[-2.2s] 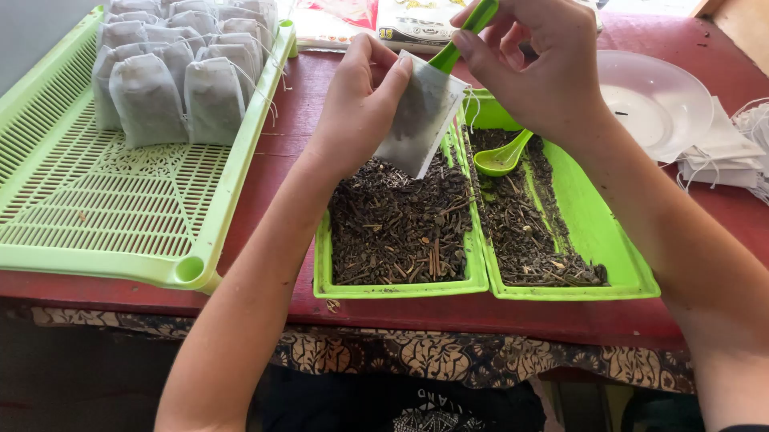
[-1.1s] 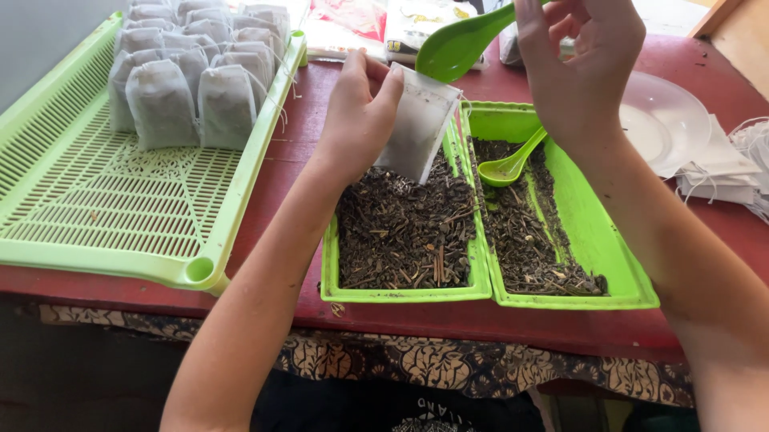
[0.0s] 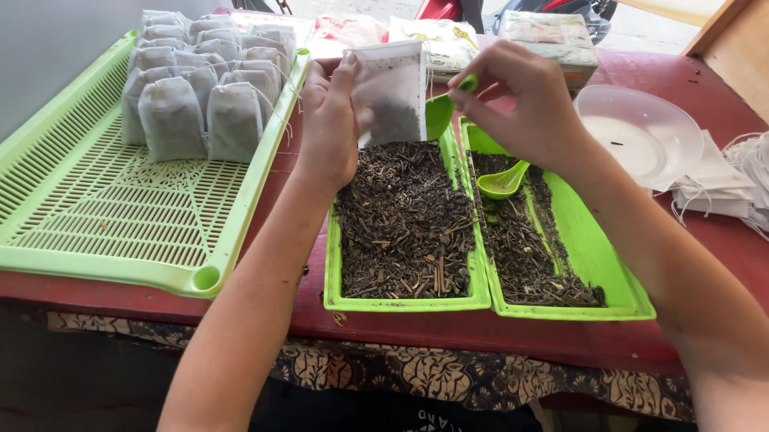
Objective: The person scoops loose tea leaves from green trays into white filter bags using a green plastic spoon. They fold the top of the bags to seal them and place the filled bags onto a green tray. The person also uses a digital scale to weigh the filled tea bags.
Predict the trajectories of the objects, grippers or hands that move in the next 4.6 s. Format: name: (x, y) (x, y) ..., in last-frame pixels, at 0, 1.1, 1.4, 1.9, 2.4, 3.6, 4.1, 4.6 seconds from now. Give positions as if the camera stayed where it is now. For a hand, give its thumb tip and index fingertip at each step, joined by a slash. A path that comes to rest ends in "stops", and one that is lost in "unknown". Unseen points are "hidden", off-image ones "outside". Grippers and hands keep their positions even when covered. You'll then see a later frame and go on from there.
green plastic spoon: (447, 103) (437, 120) (442, 121) (447, 125) (447, 138) (446, 137) (440, 139) (451, 115)
right hand: (454, 95)/(461, 90) (443, 134)/(450, 124) (448, 128)/(453, 119) (456, 109)/(453, 107) (455, 117)/(453, 125) (458, 104)/(453, 115) (455, 102)/(449, 114) (482, 69)/(470, 82)

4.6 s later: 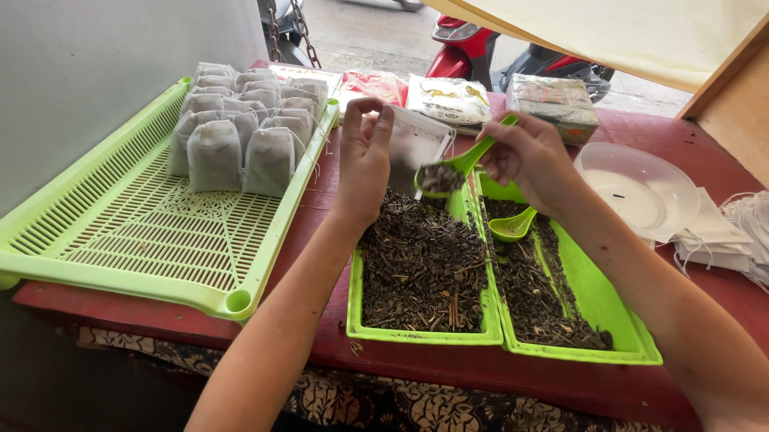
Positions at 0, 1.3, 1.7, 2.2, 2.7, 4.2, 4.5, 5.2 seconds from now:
white filter tea bag: (415, 146) (423, 169) (426, 170) (423, 171) (421, 172) (430, 168) (435, 172) (428, 166)
green plastic spoon: (464, 162) (481, 133) (483, 131) (478, 133) (472, 134) (467, 142) (468, 144) (474, 119)
left hand: (379, 113)/(382, 109) (420, 127)/(414, 133) (423, 138)/(417, 126) (418, 136)/(410, 138) (422, 135)/(416, 138) (425, 133)/(431, 126) (434, 138)/(438, 132) (404, 127)/(406, 125)
right hand: (493, 125)/(482, 135) (518, 104)/(507, 116) (520, 103)/(510, 114) (508, 108)/(508, 117) (496, 114)/(495, 121) (481, 127)/(475, 131) (482, 129)/(476, 130) (501, 114)/(503, 111)

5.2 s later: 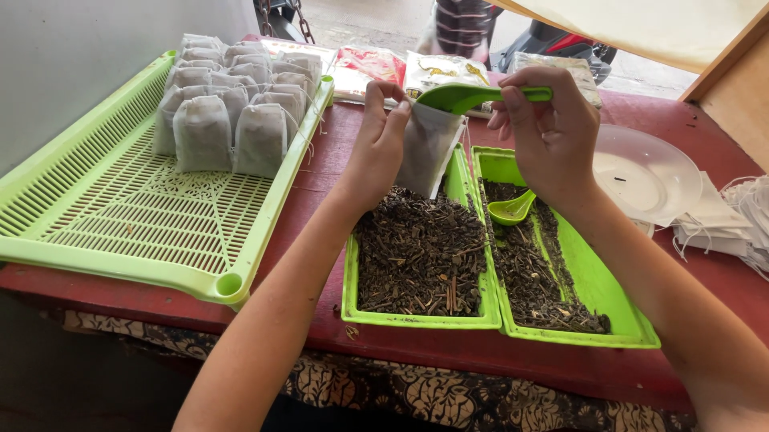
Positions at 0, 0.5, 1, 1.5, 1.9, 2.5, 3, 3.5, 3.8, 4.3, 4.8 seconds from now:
white filter tea bag: (428, 148) (395, 123) (392, 120) (392, 124) (384, 124) (386, 128) (402, 134) (422, 150) stops
green plastic spoon: (478, 96) (490, 68) (452, 139) (451, 145) (448, 164) (453, 163) (489, 113) (485, 97) (481, 99) (477, 98) (488, 90)
left hand: (403, 105)/(406, 103) (359, 98)/(359, 89) (351, 89)/(354, 86) (348, 92)/(352, 89) (339, 94)/(342, 94) (343, 95)/(346, 94) (363, 96)/(364, 96) (404, 104)/(403, 108) (403, 105)/(400, 108) (400, 103)/(399, 106) (395, 102)/(394, 104)
right hand: (507, 91)/(509, 88) (534, 69)/(528, 60) (475, 114)/(475, 119) (466, 132)/(464, 134) (460, 143)/(458, 150) (472, 130)/(471, 145) (520, 87)/(514, 96) (532, 70)/(526, 79) (524, 72)/(517, 79) (519, 79)/(511, 82) (539, 65)/(532, 73)

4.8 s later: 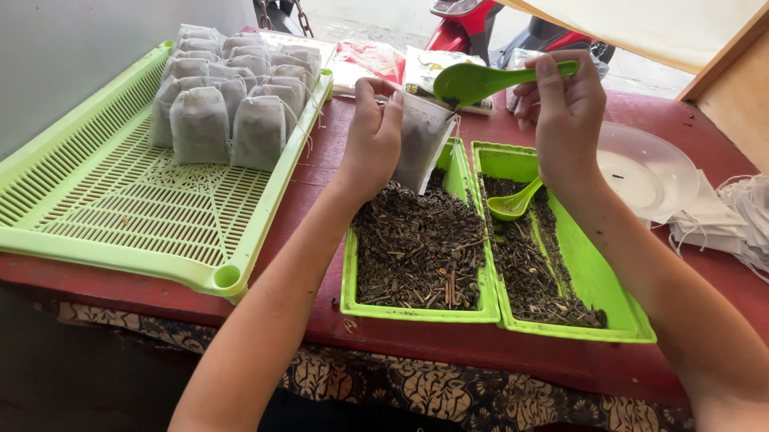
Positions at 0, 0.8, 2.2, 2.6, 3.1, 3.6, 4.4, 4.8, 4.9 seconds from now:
white filter tea bag: (422, 142) (424, 138) (431, 140) (437, 132) (445, 119) (437, 137) (443, 148) stops
green plastic spoon: (495, 79) (448, 181) stops
left hand: (396, 95)/(395, 97) (397, 91)/(396, 94) (411, 95)/(409, 98) (419, 103)/(419, 102) (418, 93)/(412, 92) (443, 108)/(444, 105) (457, 124)/(453, 114) (450, 119)/(443, 121) (461, 124)/(455, 113)
right hand: (542, 60)/(534, 68) (471, 132)/(466, 101) (469, 111)/(459, 104) (467, 119)/(468, 118) (484, 102)/(484, 107) (471, 112)/(467, 114) (481, 101)/(469, 103) (480, 106)/(471, 107) (475, 102)/(466, 108)

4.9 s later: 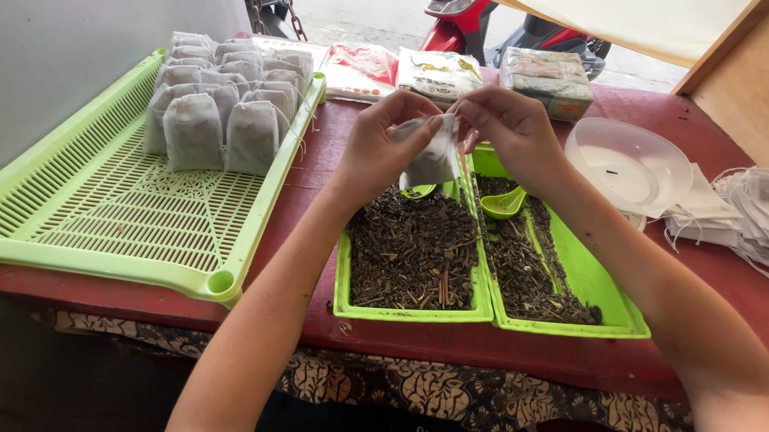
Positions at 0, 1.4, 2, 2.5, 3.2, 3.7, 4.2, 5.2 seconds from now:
white filter tea bag: (430, 151) (423, 151) (441, 122) (443, 112) (447, 114) (466, 95) (461, 102) (460, 93)
left hand: (449, 124)/(443, 114) (439, 118)/(434, 115) (449, 125)/(439, 106) (440, 130)/(435, 120) (444, 132)/(439, 121) (459, 146)/(448, 145) (458, 133)/(450, 147) (455, 132)/(453, 136)
right hand: (463, 102)/(454, 108) (437, 151)/(440, 149) (457, 113)/(459, 114) (446, 138)/(448, 134) (443, 131)/(451, 127) (461, 103)/(463, 94) (454, 115)/(456, 105) (456, 140)/(472, 147)

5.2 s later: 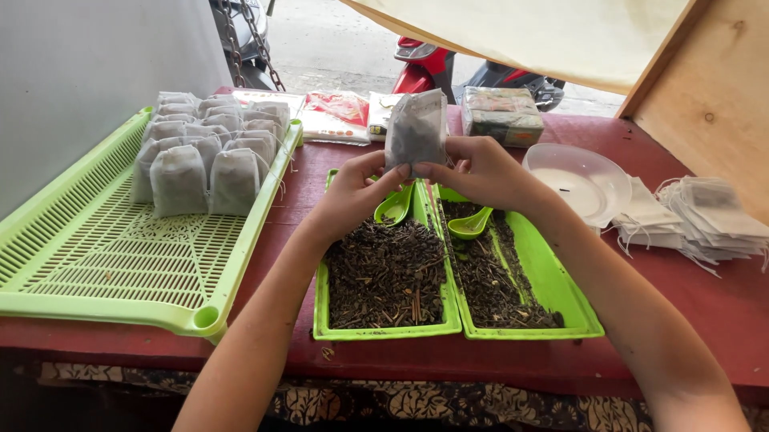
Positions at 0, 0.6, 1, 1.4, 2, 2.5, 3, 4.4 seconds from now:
white filter tea bag: (417, 132) (437, 152) (435, 151) (434, 152) (436, 154) (435, 156) (437, 156) (435, 165)
left hand: (416, 165)/(416, 168) (427, 186)/(422, 185) (424, 181)/(419, 184) (423, 177)/(417, 179) (426, 178)/(408, 187) (422, 181)/(410, 187) (422, 183)/(413, 188) (419, 185)/(421, 170)
right hand: (418, 171)/(433, 177) (444, 193)/(451, 197) (441, 190)/(448, 197) (440, 191)/(449, 197) (439, 192)/(450, 199) (435, 192)/(447, 201) (436, 194)/(447, 201) (441, 198)/(462, 204)

